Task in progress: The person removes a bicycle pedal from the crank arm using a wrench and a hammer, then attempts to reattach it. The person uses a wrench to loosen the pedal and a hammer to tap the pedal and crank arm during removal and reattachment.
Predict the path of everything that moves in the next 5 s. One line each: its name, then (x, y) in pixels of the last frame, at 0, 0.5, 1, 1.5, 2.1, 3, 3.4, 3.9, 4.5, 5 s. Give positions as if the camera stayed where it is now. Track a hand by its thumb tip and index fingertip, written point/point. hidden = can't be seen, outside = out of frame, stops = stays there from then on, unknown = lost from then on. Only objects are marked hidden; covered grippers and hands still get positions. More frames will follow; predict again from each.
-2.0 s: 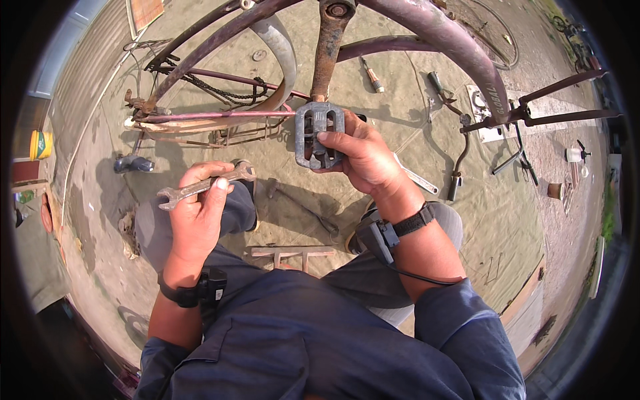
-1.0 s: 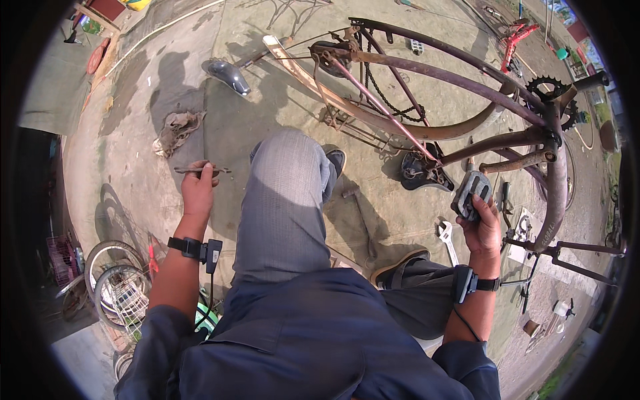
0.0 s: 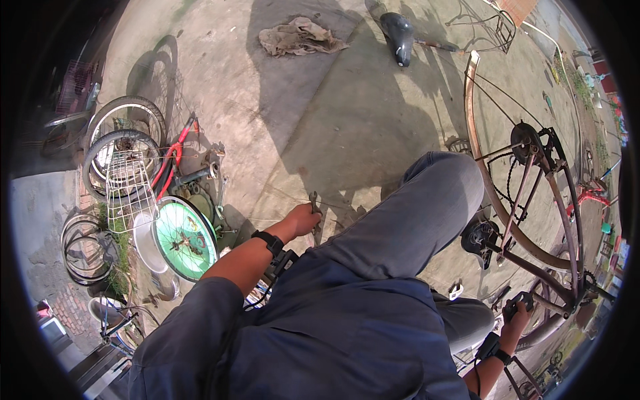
left hand: (319, 216)/(318, 218) (320, 212)/(318, 216) (320, 216)/(319, 218) (317, 213)/(314, 217) (315, 210)/(316, 210) (326, 159)/(324, 150) (416, 91)/(412, 87) (493, 249)/(490, 241) (448, 262)/(446, 255) (439, 282)/(437, 276)
right hand: (519, 302)/(522, 298) (521, 300)/(523, 295) (530, 298)/(524, 293) (530, 299)/(526, 292) (535, 295)/(526, 294) (517, 315)/(509, 302) (493, 315)/(487, 309) (484, 317)/(482, 314) (432, 269)/(433, 263) (400, 265)/(399, 262)

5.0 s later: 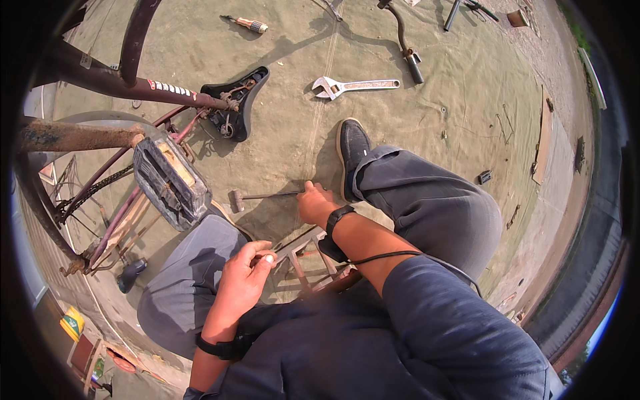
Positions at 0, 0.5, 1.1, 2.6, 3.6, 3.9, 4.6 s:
long steel open-end wrench: hidden hidden (472, 242) (386, 208) (497, 132) (471, 210) (166, 237)
left hand: (269, 258)/(268, 245) (253, 237)/(254, 230) (246, 228)/(245, 219) (256, 245)/(253, 239) (271, 237)/(269, 229) (262, 245)/(258, 231) (147, 293)/(146, 274)
right hand: (305, 209)/(305, 203) (263, 172)/(261, 168) (476, 125)/(471, 105) (403, 199)/(405, 210) (519, 149)/(512, 147) (525, 177)/(522, 168) (168, 161)/(187, 109)

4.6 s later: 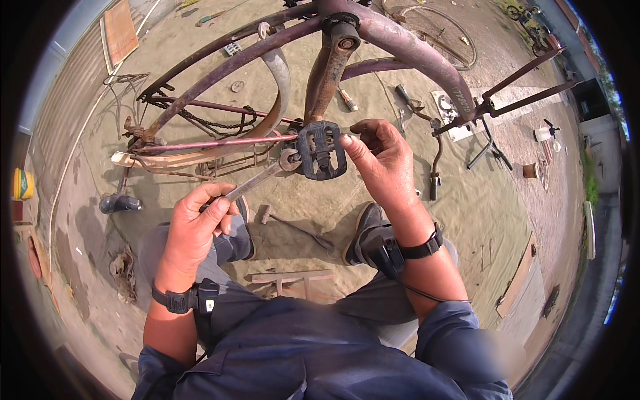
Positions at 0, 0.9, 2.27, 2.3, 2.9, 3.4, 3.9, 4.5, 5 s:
long steel open-end wrench: (250, 183) (247, 140) (277, 194) (278, 198) (276, 210) (274, 219) (274, 217) (277, 213) (282, 223)
gray pedal with rusty crank arm: (321, 150) (316, 152) (383, 142) (382, 142) (327, 150) (320, 152) stops
left hand: (225, 199)/(233, 188) (229, 160)/(234, 150) (267, 200)/(266, 196) (270, 206)/(267, 202) (273, 217)/(268, 214) stops
right hand: (341, 141)/(353, 128) (319, 142)/(315, 122) (381, 136)/(384, 115) (383, 135)/(386, 115) (362, 137)/(348, 130) (329, 214)/(328, 208) (324, 258)/(322, 257) (313, 257)/(315, 259) (319, 262)/(322, 266)

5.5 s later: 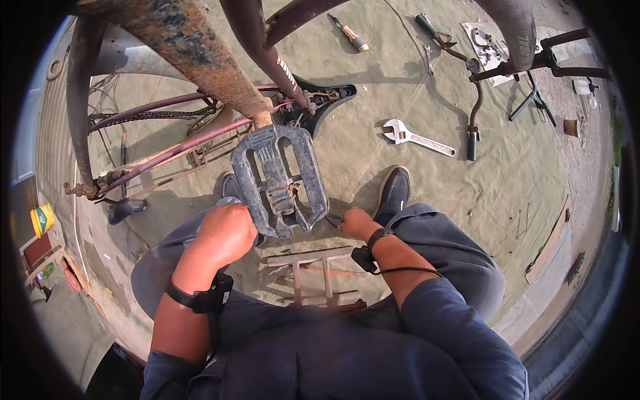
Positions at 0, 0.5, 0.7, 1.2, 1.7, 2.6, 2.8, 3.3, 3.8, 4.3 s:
hammer with looped metal handle: (331, 220) (300, 221) (304, 262) (221, 305) (165, 363) hidden hidden hidden hidden hidden
gray pedal with rusty crank arm: (280, 181) (280, 181) (280, 181) (280, 181) (169, 199) hidden hidden hidden hidden hidden
left hand: (252, 221)/(250, 220) (299, 240)/(287, 231) (313, 230)/(314, 240) (263, 239)/(264, 245) (201, 299)/(207, 295) unknown
right hand: (338, 228)/(346, 225) (330, 215)/(330, 214) (336, 233)/(337, 232) (292, 277)/(298, 253) (189, 218)/(187, 161) unknown

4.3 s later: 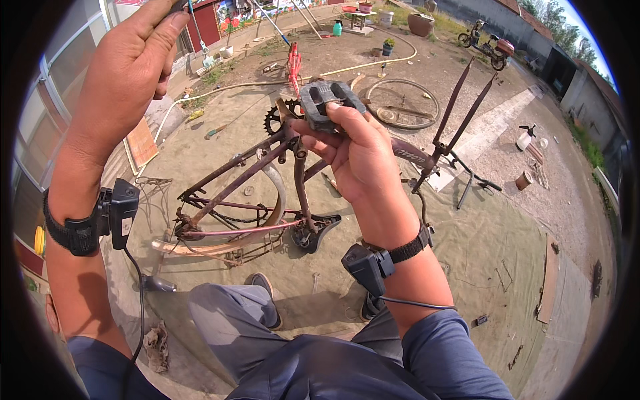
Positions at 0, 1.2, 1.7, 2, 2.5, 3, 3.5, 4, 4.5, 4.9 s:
hammer with looped metal handle: (182, 4) (253, 39) (243, 110) (258, 120) (275, 55) outside (260, 58) (276, 90) outside outside
gray pedal with rusty crank arm: (331, 104) (341, 101) (340, 125) (331, 135) stops
left hand: (177, 35)/(189, 15) (246, 60)/(254, 61) (195, 140)/(191, 155) (207, 137)/(184, 152) (214, 67)/(183, 91) (187, 2)/(167, 47) (226, 52)/(193, 101) (227, 102)/(192, 135) (217, 1)/(196, 46) (206, 18)/(192, 64)
right hand: (336, 105)/(321, 101) (350, 118)/(343, 117) (343, 127)/(345, 147) (334, 135)/(334, 155) (326, 136)/(326, 154) (328, 133)/(327, 149) (329, 133)/(329, 147) (333, 131)/(333, 144) (331, 133)/(331, 150) (329, 136)/(330, 147)

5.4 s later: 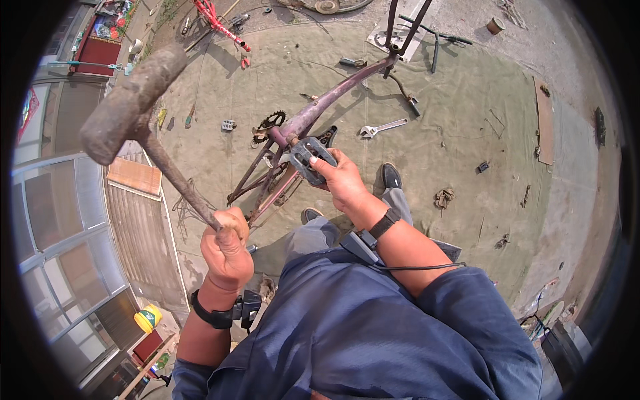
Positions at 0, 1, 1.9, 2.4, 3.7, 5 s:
hammer with looped metal handle: (178, 180) (212, 125) (251, 201) (303, 188) (306, 187) (268, 199)
gray pedal with rusty crank arm: (313, 160) (308, 163) (323, 157) (323, 155) (333, 151) (332, 151)
left hand: (236, 217)/(247, 224) (214, 201)/(227, 225) (274, 241)/(279, 238) (330, 221)/(331, 223) (321, 222)/(322, 223) (302, 228)/(304, 232)
right hand: (312, 158)/(315, 152) (309, 160)/(310, 156) (321, 155)/(323, 151) (316, 148)/(324, 153) (324, 139)/(328, 147) (329, 138)/(331, 153)

